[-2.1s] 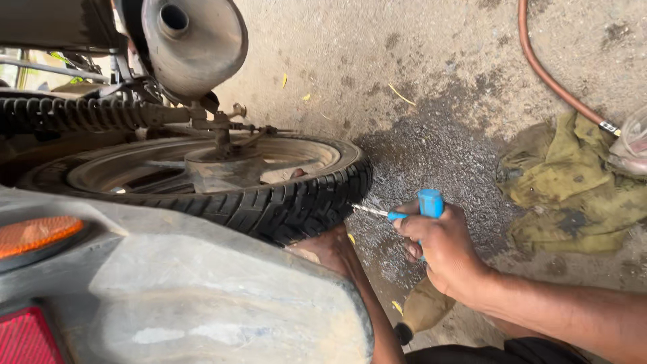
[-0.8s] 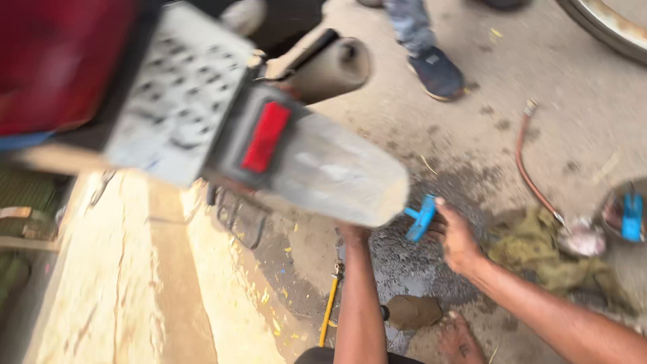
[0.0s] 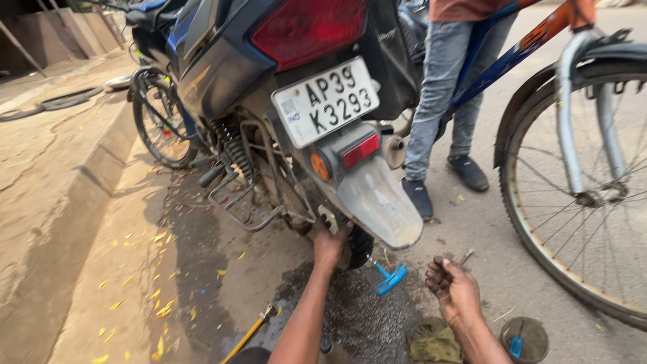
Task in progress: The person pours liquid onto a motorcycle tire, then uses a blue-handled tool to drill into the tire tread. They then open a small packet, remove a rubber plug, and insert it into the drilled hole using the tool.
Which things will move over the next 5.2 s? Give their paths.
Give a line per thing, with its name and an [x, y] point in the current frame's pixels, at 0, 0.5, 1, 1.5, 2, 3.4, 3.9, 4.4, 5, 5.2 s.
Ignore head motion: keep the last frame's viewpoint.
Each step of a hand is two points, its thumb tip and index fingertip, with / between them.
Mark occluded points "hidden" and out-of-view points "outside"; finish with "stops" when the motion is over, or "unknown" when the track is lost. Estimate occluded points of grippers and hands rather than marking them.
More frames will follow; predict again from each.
blue T-handle plug insertion tool: [516, 345] [516, 345] [516, 345] [516, 345] [516, 345] hidden hidden hidden hidden outside
dirty plastic jar: [524, 340] [524, 340] [524, 340] [524, 340] [523, 351] outside outside outside outside outside
left hand: [348, 226]/[323, 215] [352, 238]/[331, 208] [347, 257]/[331, 218] [327, 281]/[301, 249] [336, 301]/[323, 269] outside outside/[469, 347] outside/[452, 336] outside/[418, 354] outside/[415, 351]
right hand: [447, 262]/[439, 260] [544, 185]/[536, 185] [586, 346]/[594, 328] outside/[576, 349] outside outside unknown

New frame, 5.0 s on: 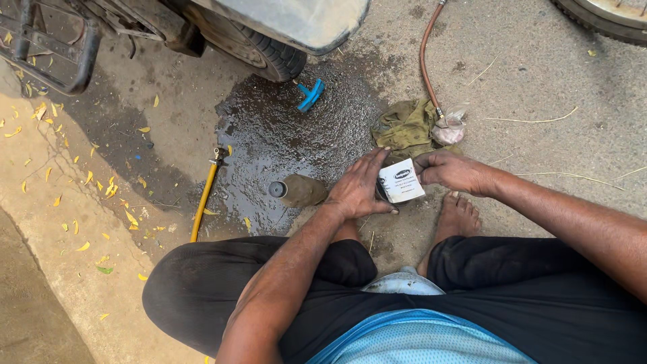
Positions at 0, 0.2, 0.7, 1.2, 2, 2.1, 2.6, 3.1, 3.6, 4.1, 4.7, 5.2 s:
white printed plug packet card: [401, 181] [403, 168] [404, 137] [417, 126] [389, 108] [394, 119] [379, 113] [365, 108] [398, 141] [329, 115] [372, 146] [378, 152]
brown rubber plug strip: hidden hidden hidden hidden hidden hidden hidden [369, 118] [348, 124] [330, 130] [369, 158] [374, 162]
left hand: [394, 214]/[382, 148] [397, 208]/[379, 145] [412, 173]/[393, 116] [401, 153]/[401, 134] [373, 118]/[382, 115] [386, 127]/[392, 122] [391, 134]/[392, 128] [345, 112]/[344, 120] [383, 135]/[384, 140] [299, 105]/[305, 109] [341, 129]/[348, 122] [353, 133]/[360, 129]
right hand: [421, 180]/[411, 179] [425, 166]/[419, 167] [424, 141]/[415, 142] [419, 139]/[415, 141] [415, 123]/[403, 122] [415, 120]/[402, 128] [397, 112]/[395, 115] [391, 158]/[395, 167] [398, 147]/[396, 158] [422, 175]/[413, 163] [438, 133]/[412, 105] [419, 148]/[437, 132]

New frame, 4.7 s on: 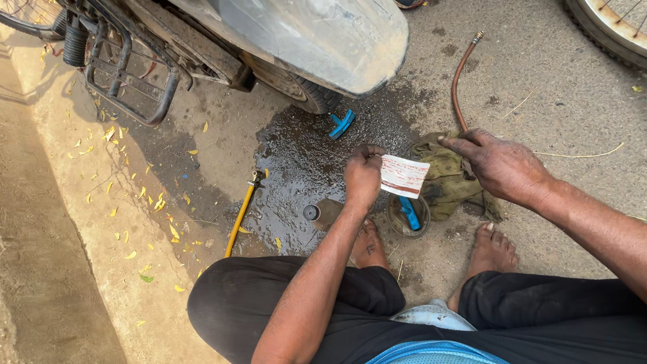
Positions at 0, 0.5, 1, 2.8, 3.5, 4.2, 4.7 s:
blue T-handle plug insertion tool: [408, 212] [408, 212] [408, 212] [408, 212] [439, 184] [415, 252] [410, 249]
white printed plug packet card: [403, 176] [409, 182] [423, 174] [361, 137] stops
clear plastic wrapper: hidden hidden [429, 183] [382, 177] stops
brown rubber plug strip: [400, 187] [405, 192] hidden [646, 94] hidden hidden [451, 167]
left hand: [374, 159]/[380, 152] [385, 163]/[392, 160] [414, 169]/[424, 161] [393, 203]/[387, 197] [404, 159]/[406, 161] [456, 195]/[447, 187] [462, 196]/[439, 157]
right hand: [470, 166]/[444, 139] [450, 180]/[470, 165] [431, 191]/[429, 174] [639, 43]/[622, 65] [519, 114]/[510, 107] [460, 172]/[461, 172] [458, 174]/[459, 172]

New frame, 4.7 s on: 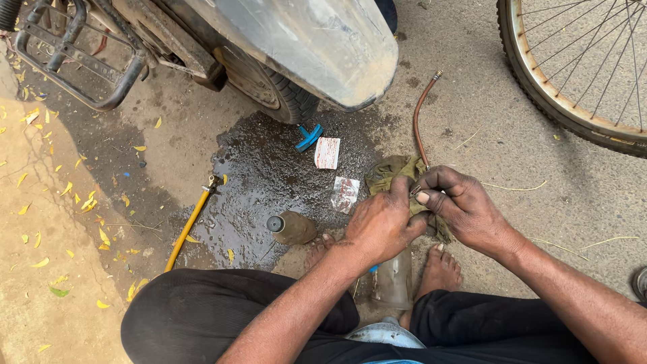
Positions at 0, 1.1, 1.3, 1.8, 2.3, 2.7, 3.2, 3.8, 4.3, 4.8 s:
blue T-handle plug insertion tool: [375, 267] [370, 267] [368, 262] [399, 229] [397, 261] [401, 284] [409, 276] [391, 274] [377, 270] [388, 274]
brown rubber plug strip: [414, 190] [421, 192] [421, 190] [434, 185] [444, 173] [455, 191] [456, 208] hidden hidden hidden
left hand: [424, 218]/[405, 179] [427, 233]/[408, 159] [421, 234]/[408, 163] [420, 232]/[432, 219] [421, 220]/[430, 211] [438, 243]/[448, 229] [426, 238]/[429, 219] [442, 245]/[446, 238] [406, 222]/[406, 214] [418, 233]/[413, 218]
right hand: [421, 196]/[421, 195] [424, 200]/[417, 193] [425, 199]/[419, 190] [439, 189]/[434, 183] [450, 180]/[444, 181] [454, 201]/[454, 201] [460, 221]/[459, 212] [441, 196]/[451, 201] [425, 198]/[434, 206] [427, 209]/[436, 203]

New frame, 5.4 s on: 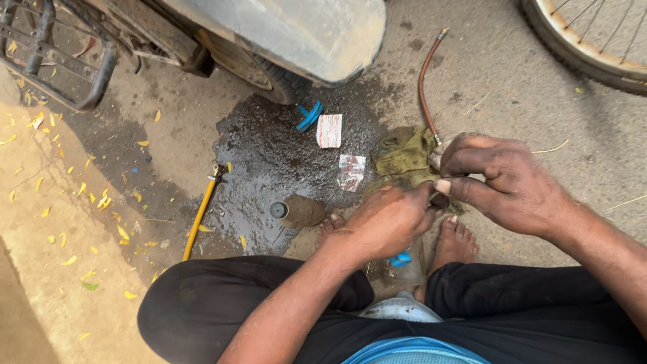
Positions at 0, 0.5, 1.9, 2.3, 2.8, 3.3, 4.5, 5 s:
blue T-handle plug insertion tool: [400, 257] [413, 263] [394, 227] [393, 228] [391, 226] [387, 221] [390, 170] [404, 173]
brown rubber plug strip: hidden hidden [407, 134] [407, 133] [407, 141] [395, 140] [415, 145] [414, 139]
left hand: [435, 212]/[426, 195] [424, 234]/[424, 235] [419, 168]/[428, 154] [418, 166]/[428, 158] [415, 170]/[425, 167] [405, 167]/[417, 169] [262, 81]/[244, 66] [212, 39]/[209, 29]
right hand: [440, 190]/[444, 180] [423, 222]/[419, 205] [450, 137]/[439, 149] [453, 135]/[440, 146] [457, 127]/[433, 151] [450, 123]/[442, 150] [378, 183]/[381, 162] [323, 121]/[315, 114]

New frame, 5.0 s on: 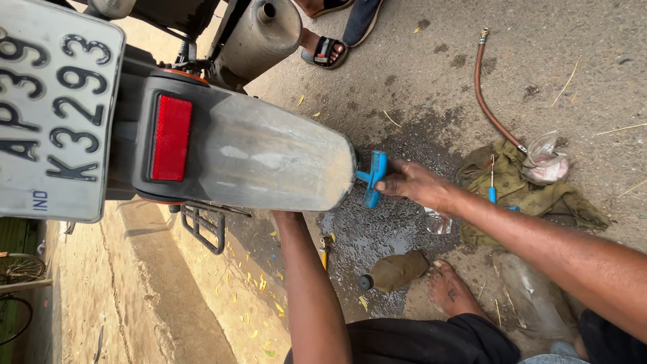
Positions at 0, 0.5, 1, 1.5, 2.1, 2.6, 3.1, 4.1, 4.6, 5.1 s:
blue T-handle reamer tool: [373, 179] [367, 181] [365, 198] [356, 193] [364, 181] [371, 193] [379, 194] [487, 293] stops
blue T-handle plug insertion tool: [494, 199] [494, 199] [494, 199] [494, 199] [494, 199] [494, 199] [494, 199] [462, 182] [383, 204] [375, 201]
left hand: [281, 158]/[280, 149] [272, 168]/[280, 151] [286, 200]/[289, 181] [276, 197]/[279, 177] [280, 192]/[286, 172] [274, 188]/[282, 167] [264, 165]/[274, 142] [239, 159]/[250, 133] [242, 161]/[253, 134] [245, 164]/[257, 135]
right hand: [380, 187]/[377, 177] [356, 178]/[353, 183] [357, 205]/[354, 176] [351, 198]/[347, 185] [352, 205]/[356, 202] [348, 216]/[347, 207] [355, 220]/[362, 210] [457, 192]/[471, 173] [379, 211]/[368, 180] [371, 208]/[361, 180]

